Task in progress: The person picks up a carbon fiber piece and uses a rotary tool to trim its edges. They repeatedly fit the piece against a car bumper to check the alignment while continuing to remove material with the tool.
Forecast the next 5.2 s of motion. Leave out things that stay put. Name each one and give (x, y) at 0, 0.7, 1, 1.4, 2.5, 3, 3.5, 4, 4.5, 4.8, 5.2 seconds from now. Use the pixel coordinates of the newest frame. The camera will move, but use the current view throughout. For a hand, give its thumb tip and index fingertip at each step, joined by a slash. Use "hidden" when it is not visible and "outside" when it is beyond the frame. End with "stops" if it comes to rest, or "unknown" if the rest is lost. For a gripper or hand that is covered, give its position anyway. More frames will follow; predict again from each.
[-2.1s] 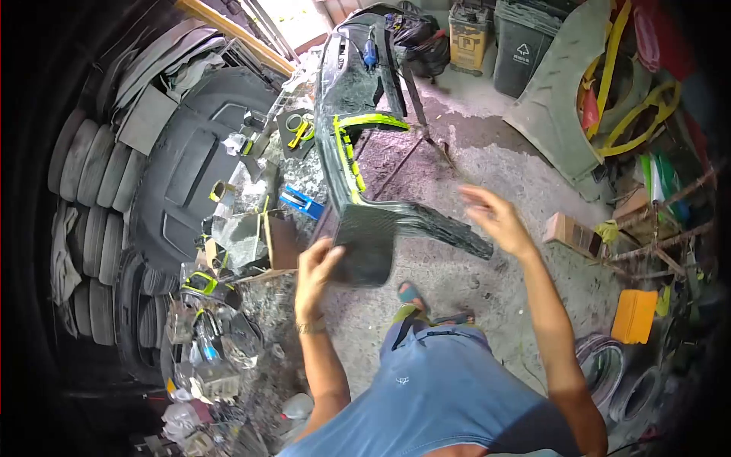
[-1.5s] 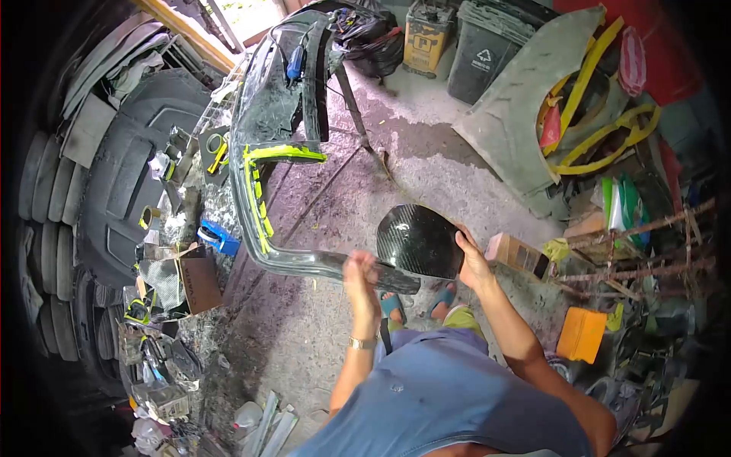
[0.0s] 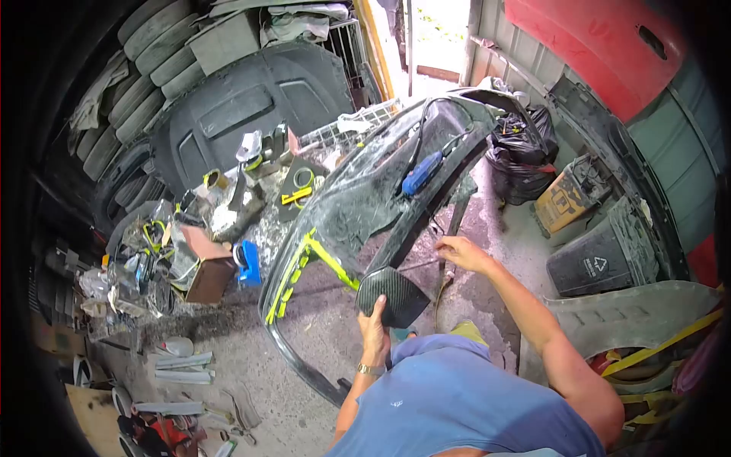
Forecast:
rounded black carbon fiber cover: (393, 297) (393, 274) (405, 263) (282, 209) hidden (275, 229) stops
carbon fiber housing with silver interior: (250, 149) (250, 149) (250, 149) (250, 149) (249, 148) (248, 147) (254, 109) (363, 104) (401, 142) (397, 168) (386, 178)
black flex-shaft rotary tool handpiece: (402, 186) (397, 181) (399, 179) (392, 159) (454, 77) (477, 98) (458, 73) (391, 99) (405, 136) (422, 130) (425, 152)
left hand: (383, 297)/(379, 289) (386, 274)/(370, 275) (405, 265)/(382, 265) (295, 217)/(279, 210) (250, 161)/(258, 172) (253, 163)/(257, 166) (261, 137)/(266, 138) (362, 163)/(370, 169) (399, 149)/(388, 146) (385, 176)/(382, 185) (375, 183)/(370, 189)
right hand: (440, 255)/(437, 248) (405, 177)/(397, 173) (409, 175)/(401, 173) (401, 157)/(394, 152) (452, 81)/(452, 80) (476, 107)/(474, 106) (451, 88)/(445, 83) (381, 104)/(378, 102) (401, 144)/(393, 137) (416, 144)/(402, 130) (410, 157)/(403, 155)

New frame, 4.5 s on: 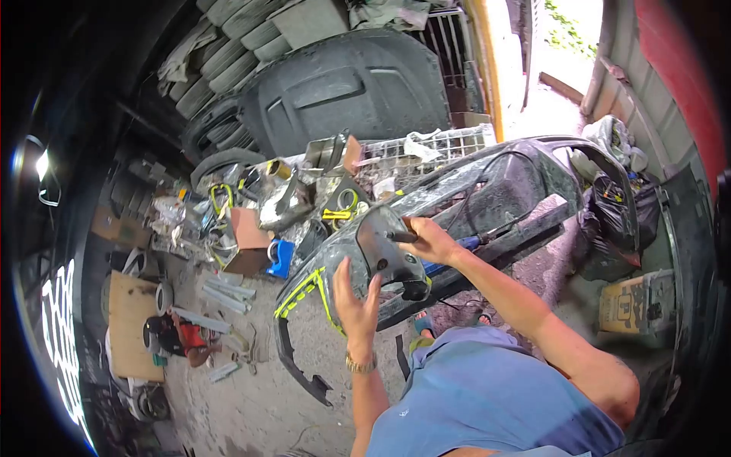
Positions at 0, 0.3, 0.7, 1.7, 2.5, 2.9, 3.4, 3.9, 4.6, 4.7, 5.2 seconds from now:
carbon fiber housing with silver interior: (388, 251) (368, 281) (353, 284) (359, 288) (373, 236) (355, 267) (344, 284) (344, 280) (341, 273) (333, 273) (349, 278)
black flex-shaft rotary tool handpiece: (405, 236) (420, 244) (413, 273) (426, 222) (451, 242) (434, 272) (430, 287) (387, 301) (409, 315) (429, 314) (465, 236)
short neon yellow tape strip: hidden hidden hidden hidden hidden hidden hidden (388, 299) (383, 296) (408, 306) (451, 238)
left hand: (367, 271)/(353, 266) (365, 276)/(364, 279) (356, 276)/(355, 276) (371, 283)/(358, 277) (388, 298)/(393, 275) (323, 297)/(358, 242) (320, 303)/(344, 274) (361, 281)/(353, 270) (334, 258)/(336, 251) (321, 257)/(329, 251) (323, 278)/(353, 262)
right hand: (399, 244)/(395, 231) (412, 253)/(399, 234) (398, 267)/(393, 260) (400, 226)/(413, 229) (423, 249)/(426, 249) (410, 284)/(408, 279) (411, 290)/(418, 285) (377, 292)/(377, 285) (402, 309)/(400, 304) (417, 314)/(416, 305) (462, 241)/(458, 233)

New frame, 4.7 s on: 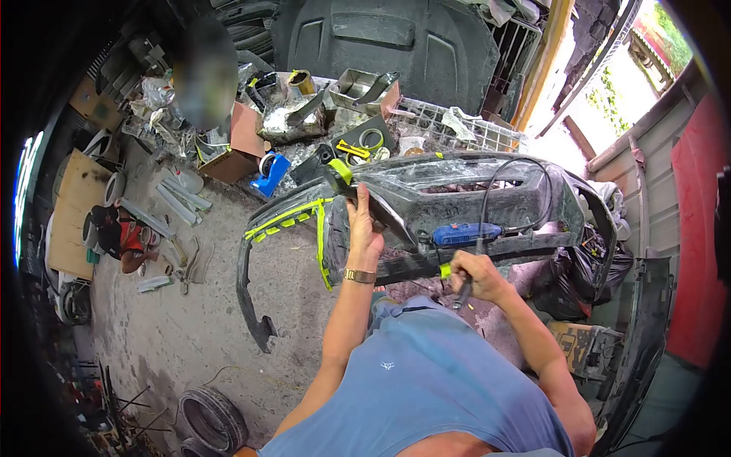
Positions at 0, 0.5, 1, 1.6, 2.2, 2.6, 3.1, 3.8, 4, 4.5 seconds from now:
carbon fiber housing with silver interior: (375, 208) (391, 222) (388, 236) (390, 238) (386, 242) (380, 239) (380, 235) (370, 229) (370, 224) (367, 212)
black flex-shaft rotary tool handpiece: (466, 286) (507, 222) (456, 206) (457, 213) (472, 203) (472, 238) (469, 282) (464, 239) (464, 245) (462, 246)
short neon yellow tape strip: (445, 271) (494, 219) (458, 190) (453, 197) (456, 205) stops
left hand: (361, 185)/(359, 183) (356, 210)/(386, 205) (365, 215)/(384, 213) (353, 220)/(392, 214) (340, 225)/(381, 215) (334, 224)/(371, 211) (332, 226)/(371, 206) (324, 223)/(356, 207) (329, 215)/(361, 197) (325, 198)/(366, 188)
right hand: (450, 281)/(457, 273) (502, 227)/(502, 217) (466, 201)/(455, 179) (461, 205)/(450, 183) (463, 193)/(467, 191) (489, 285)/(482, 246) (470, 276)/(471, 262) (460, 244)/(456, 226) stops

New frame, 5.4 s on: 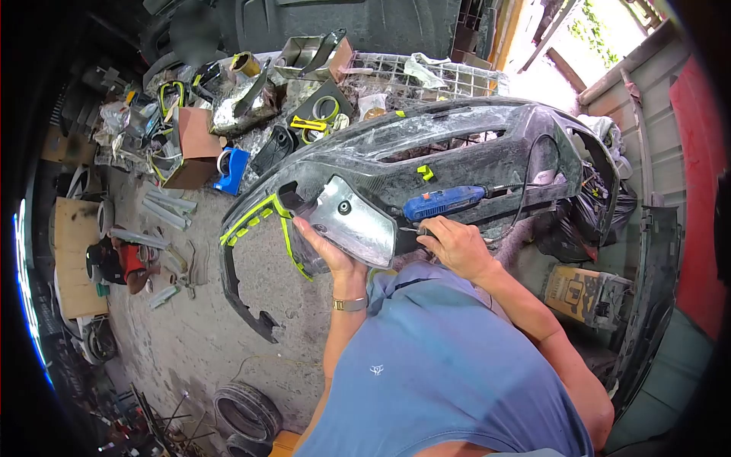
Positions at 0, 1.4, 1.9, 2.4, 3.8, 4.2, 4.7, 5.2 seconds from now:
carbon fiber housing with silver interior: (346, 219) (337, 228) (334, 230) (330, 230) (328, 229) (327, 228) (324, 228) (322, 224)
black flex-shaft rotary tool handpiece: (435, 233) (419, 234) (416, 243) (414, 245) (412, 247) (412, 240) (411, 257) (410, 251)
left hand: (292, 221)/(314, 192) (283, 230)/(307, 201) (281, 233)/(307, 203) (279, 233)/(302, 204) (276, 235)/(299, 204) (275, 236)/(297, 203) (272, 240)/(296, 205) (271, 241)/(291, 203)
right hand: (421, 241)/(426, 228) (406, 241)/(411, 226) (399, 250)/(407, 236) (398, 256)/(404, 242) (396, 255)/(402, 242) (396, 249)/(403, 235) (395, 264)/(401, 251) (396, 262)/(400, 249)

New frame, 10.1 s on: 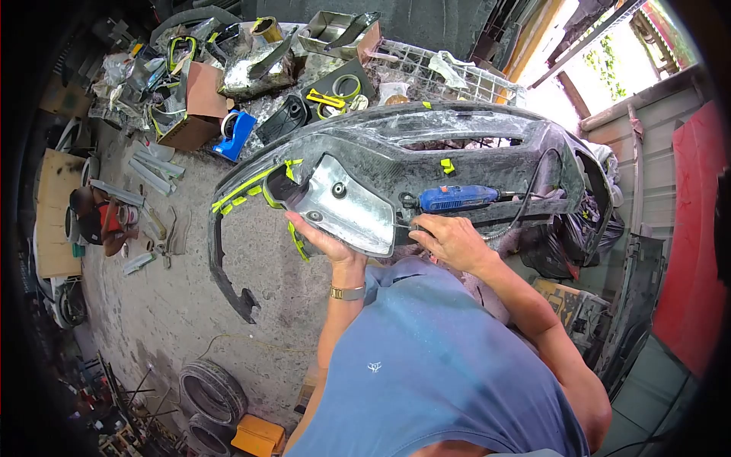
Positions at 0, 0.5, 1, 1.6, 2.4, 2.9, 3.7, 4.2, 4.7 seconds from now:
carbon fiber housing with silver interior: (339, 205) (339, 205) (323, 200) (345, 194) (356, 196) (352, 190) (400, 214) (388, 246) (356, 279)
black flex-shaft rotary tool handpiece: (429, 231) (448, 225) (470, 221) (465, 221) (437, 222) (447, 218) (500, 207) (469, 227) (441, 253)
left hand: (284, 216)/(305, 179) (285, 205)/(325, 171) (288, 191)/(342, 159) (285, 207)/(314, 168) (308, 189)/(336, 164) (340, 184)/(324, 185) (303, 229)/(351, 206) (335, 278)/(349, 254) (341, 321)/(324, 300)
right hand: (413, 238)/(418, 227) (442, 232)/(438, 224) (463, 223)/(457, 214) (451, 232)/(452, 216) (422, 230)/(418, 212) (424, 224)/(426, 212) (489, 213)/(475, 200) (465, 225)/(448, 214) (448, 261)/(438, 244)

